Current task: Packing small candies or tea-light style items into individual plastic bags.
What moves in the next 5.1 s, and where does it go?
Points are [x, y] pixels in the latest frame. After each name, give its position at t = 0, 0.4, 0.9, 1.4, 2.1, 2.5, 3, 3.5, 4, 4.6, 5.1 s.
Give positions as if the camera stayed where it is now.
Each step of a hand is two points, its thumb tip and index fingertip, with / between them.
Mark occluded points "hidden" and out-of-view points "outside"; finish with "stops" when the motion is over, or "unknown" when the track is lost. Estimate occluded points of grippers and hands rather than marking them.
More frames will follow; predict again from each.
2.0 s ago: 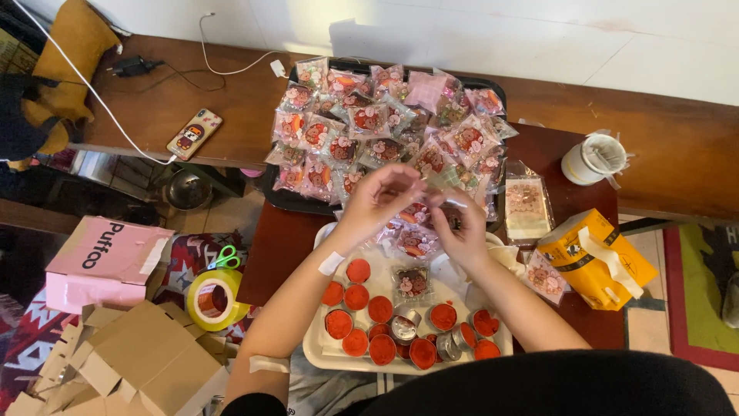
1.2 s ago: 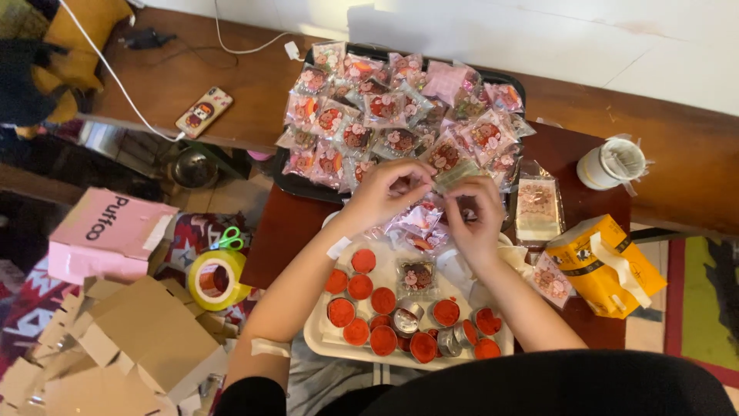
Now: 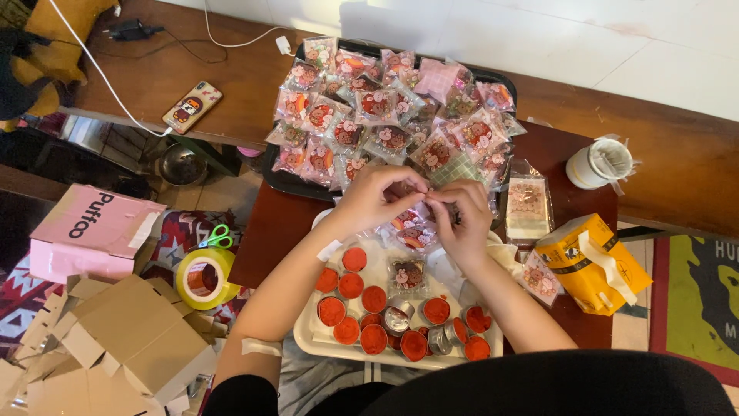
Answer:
pink printed bag with a tea light inside: [410, 213] [408, 206] [392, 182] [409, 192] [408, 206] [383, 178] [411, 196] [432, 224] [435, 223] [423, 200] [434, 197]
left hand: [419, 198]/[420, 190] [418, 188]/[418, 182] [383, 151]/[381, 145] [406, 170]/[404, 165] [417, 185]/[418, 177] [374, 148]/[373, 141] [406, 178]/[405, 171] [435, 213]/[437, 206] [435, 207]/[438, 201] [414, 179]/[413, 171] [422, 186]/[419, 177]
right hand: [428, 198]/[434, 196] [443, 198]/[446, 197] [456, 194]/[456, 193] [442, 201]/[456, 173] [434, 199]/[434, 190] [450, 196]/[450, 191] [479, 187]/[481, 180] [643, 162]/[647, 162] [632, 155]/[632, 152] [446, 203]/[443, 194] [459, 199]/[456, 179]

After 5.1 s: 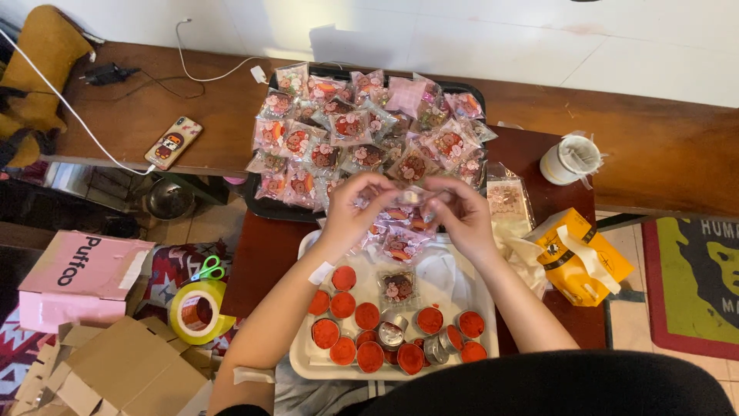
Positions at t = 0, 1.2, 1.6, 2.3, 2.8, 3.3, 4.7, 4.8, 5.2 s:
pink printed bag with a tea light inside: [406, 205] [407, 187] [409, 189] [410, 188] [413, 188] [396, 171] [393, 183] stops
left hand: [393, 195]/[390, 187] [393, 200]/[385, 201] [394, 203]/[384, 196] [395, 205]/[396, 187] [397, 194]/[399, 181] [397, 192]/[395, 169] [379, 183]/[380, 174] [378, 182]/[380, 173] [375, 177]/[379, 169]
right hand: [430, 204]/[426, 186] [427, 200]/[433, 211] [424, 200]/[442, 207] [433, 194]/[426, 188] [429, 198]/[434, 187] [443, 189]/[455, 164] [440, 189]/[443, 177] [444, 198]/[444, 183] [410, 306]/[395, 274]

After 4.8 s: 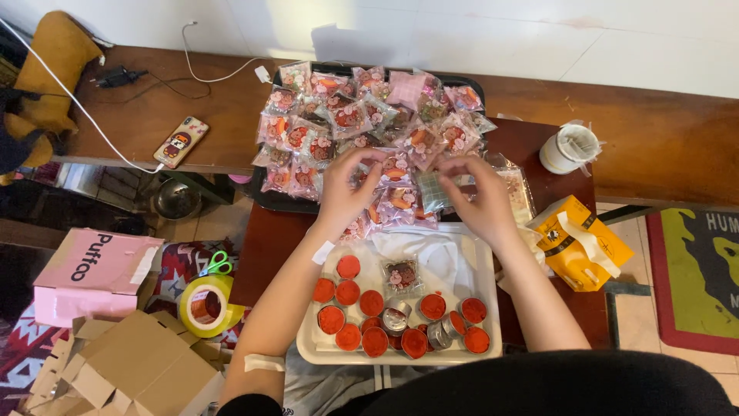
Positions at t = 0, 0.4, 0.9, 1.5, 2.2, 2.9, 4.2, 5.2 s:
clear printed bag with dark contents: [401, 275] [400, 274] [413, 236] [402, 131] hidden hidden hidden hidden
clear pack of empty bags: [514, 193] [514, 193] [514, 193] [514, 193] [496, 178] [493, 182] [499, 183] [499, 183]
red tea light: [348, 267] [348, 267] [348, 267] [348, 267] [348, 267] [348, 267] [348, 267] [347, 240]
red tea light: [323, 290] [323, 290] [323, 290] [323, 290] [323, 290] [323, 290] [323, 290] [321, 266]
red tea light: [374, 342] [374, 342] [374, 342] [374, 342] [374, 342] [374, 342] [371, 329] [371, 312]
red tea light: [415, 342] [415, 342] [415, 342] [415, 342] [415, 342] [415, 342] [415, 342] [424, 306]
tea light in silver cup: [439, 335] [439, 335] [439, 335] [439, 335] [439, 335] [439, 335] [437, 320] hidden
left hand: [378, 167]/[379, 159] [375, 162]/[378, 155] [379, 167]/[382, 160] [382, 173]/[383, 155] [390, 177]/[395, 164] [394, 185]/[400, 174] [387, 354]/[405, 289] [390, 318]/[407, 257]
right hand: [443, 182]/[443, 167] [411, 290]/[396, 259] [423, 250]/[409, 222] [397, 147]/[406, 126] [504, 177]/[496, 158] [493, 174]/[490, 166] [424, 342]/[415, 290] [415, 310]/[404, 281]

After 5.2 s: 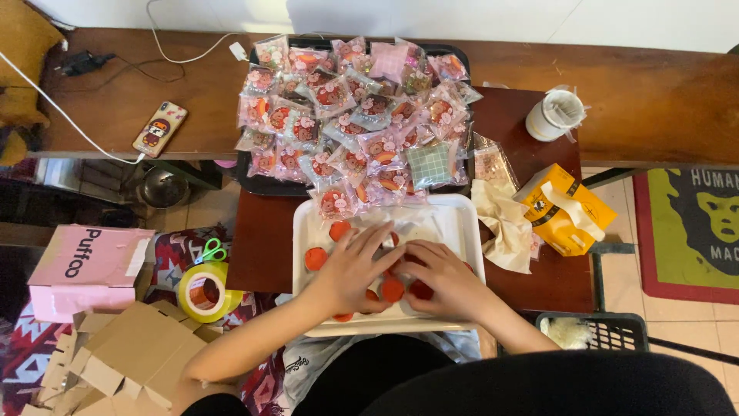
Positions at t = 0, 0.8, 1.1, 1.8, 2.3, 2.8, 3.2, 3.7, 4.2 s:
crumpled tissue: [502, 225] [502, 225] [502, 225] [502, 225] [502, 225] [485, 216] [486, 221] [417, 232] [419, 233]
red tea light: hidden hidden hidden hidden hidden hidden [372, 217] [382, 217] [387, 220]
red tea light: [343, 314] [345, 305] [346, 298] [349, 280] [355, 276] [361, 272] stops
red tea light: [368, 300] [368, 300] [377, 281] [386, 279] stops
red tea light: hidden hidden [452, 270] [451, 270] [450, 258] [449, 246] stops
red tea light: hidden [456, 300] [458, 304] [457, 303] [452, 277] [460, 274] stops
left hand: [387, 306]/[401, 246] [366, 317]/[369, 246] [376, 299]/[370, 238] [370, 281]/[372, 236] [381, 252]/[379, 211] [385, 241]/[389, 209] [380, 231]/[376, 206] [383, 230]/[382, 205] [385, 232]/[392, 207]
right hand: [411, 296]/[399, 270] [448, 305]/[440, 267] [447, 310]/[435, 261] [466, 311]/[439, 254] [445, 281]/[431, 246] [489, 225]/[486, 197] [494, 208]/[493, 195] [398, 242]/[397, 207] [400, 243]/[405, 208]

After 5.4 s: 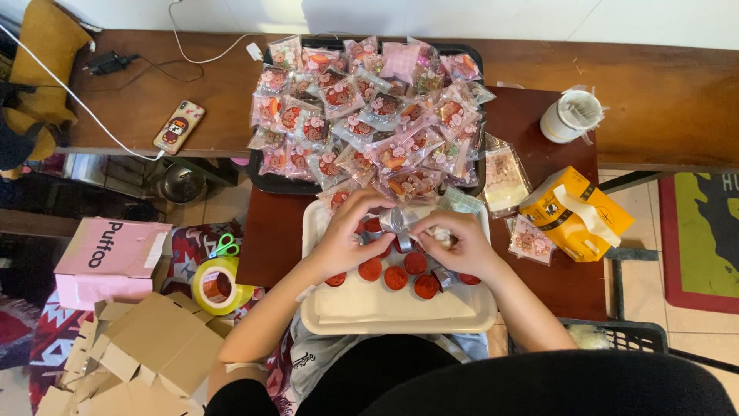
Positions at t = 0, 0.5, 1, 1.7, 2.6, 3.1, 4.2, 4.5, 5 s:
crumpled tissue: [440, 236] [435, 224] [422, 251] [433, 240] [490, 280] stops
pink printed plastic bag: hidden hidden hidden hidden hidden hidden [503, 118] [474, 124] [424, 151]
red tea light: [393, 220] [404, 222] [409, 225] [406, 227] [384, 223] [388, 222] [385, 221] [383, 159] [395, 165]
left hand: [391, 238]/[391, 205] [406, 242]/[402, 207] [409, 239]/[406, 214] [409, 237]/[405, 215] [388, 238]/[392, 209] [392, 238]/[396, 208] [389, 235]/[393, 205] [392, 177]/[388, 138] [402, 181]/[406, 147]
right hand: [422, 238]/[417, 231] [438, 214]/[422, 187] [421, 228]/[406, 214] [424, 227]/[419, 217] [498, 155]/[504, 144] [486, 161]/[487, 153] [516, 106]/[521, 106] [502, 117]/[504, 111] [446, 152]/[449, 151]

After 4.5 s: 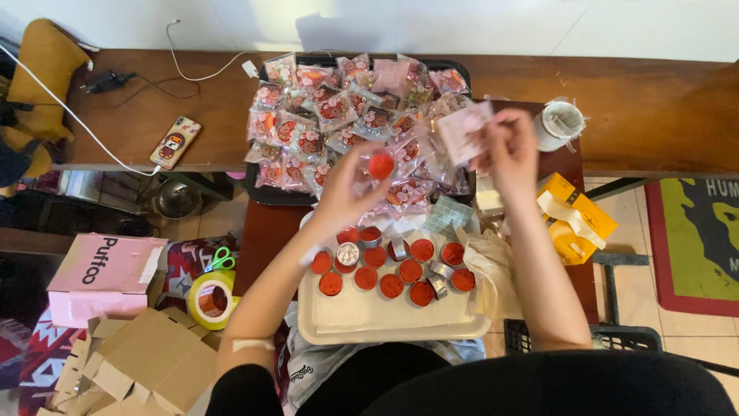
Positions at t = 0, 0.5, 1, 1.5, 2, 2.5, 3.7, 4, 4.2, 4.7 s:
pink printed plastic bag: [465, 132] [419, 158] [419, 180] [399, 180] [414, 196] [393, 192] [402, 237] [397, 234] [396, 227] [394, 205]
red tea light: [380, 165] [391, 171] [402, 183] [425, 169] [431, 158] [419, 169] [415, 210] [418, 208] [418, 204] [402, 188]
left hand: [389, 182]/[384, 146] [398, 186]/[402, 154] [405, 203]/[403, 168] [383, 178]/[359, 127] [387, 199]/[391, 191] [388, 191]/[395, 168] [402, 228]/[411, 198] [400, 221]/[408, 194] [400, 214]/[406, 186] [395, 196]/[397, 173]
right hand: [492, 125]/[493, 120] [440, 159]/[442, 158] [404, 204]/[403, 163] [416, 188]/[422, 153] [426, 178]/[430, 146] [417, 188]/[418, 155] [431, 229]/[405, 200] [432, 225]/[410, 198] [430, 224]/[409, 188] [427, 200]/[417, 174]

